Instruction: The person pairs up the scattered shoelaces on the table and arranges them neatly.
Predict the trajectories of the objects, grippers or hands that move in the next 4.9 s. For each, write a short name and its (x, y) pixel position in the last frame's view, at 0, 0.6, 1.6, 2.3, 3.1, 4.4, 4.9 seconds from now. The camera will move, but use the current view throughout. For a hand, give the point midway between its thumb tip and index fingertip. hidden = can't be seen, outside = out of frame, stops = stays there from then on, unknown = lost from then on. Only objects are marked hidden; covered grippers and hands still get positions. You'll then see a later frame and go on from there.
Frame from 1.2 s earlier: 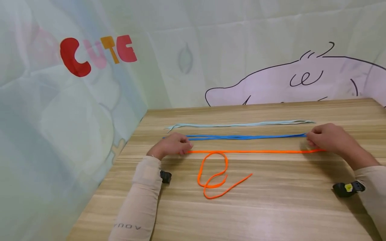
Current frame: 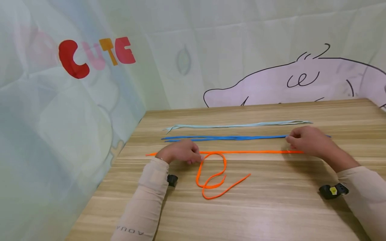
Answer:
orange shoelace: (225, 167) (225, 167) (230, 164) (236, 163) (238, 163) (248, 162) (249, 161)
left hand: (192, 160) (195, 165) (200, 158) (209, 150) (210, 149) (212, 149) (208, 147)
right hand: (278, 141) (271, 144) (255, 148) (238, 152) (227, 154) (233, 153) (234, 152)

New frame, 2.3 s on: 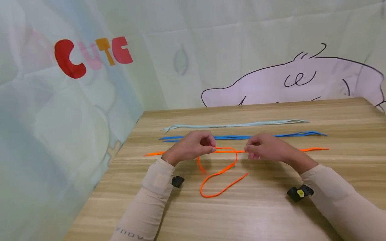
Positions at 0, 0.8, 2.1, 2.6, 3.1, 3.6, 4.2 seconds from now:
orange shoelace: (235, 163) (237, 162) (246, 161) (247, 161) (250, 155) (248, 143) (246, 142)
left hand: (207, 149) (209, 148) (211, 149) (206, 146) (203, 144) (201, 142) (198, 140)
right hand: (237, 151) (225, 153) (232, 152) (232, 152) (235, 152) (236, 146) (241, 145)

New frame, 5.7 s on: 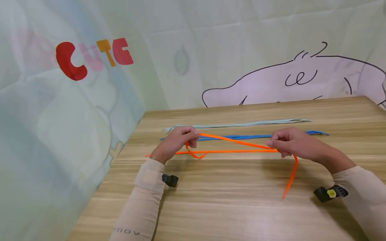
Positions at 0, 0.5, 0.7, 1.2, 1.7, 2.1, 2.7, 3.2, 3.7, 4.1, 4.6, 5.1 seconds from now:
orange shoelace: (242, 143) (242, 143) (242, 143) (242, 144) (242, 141) (241, 141) (241, 148) (241, 146) (241, 151) stops
left hand: (191, 138) (188, 140) (186, 140) (181, 141) (176, 141) (174, 141) (173, 143) (172, 144) stops
right hand: (264, 147) (268, 147) (270, 146) (280, 144) (290, 140) (296, 138) (302, 136) (304, 139) (305, 141) (306, 142) stops

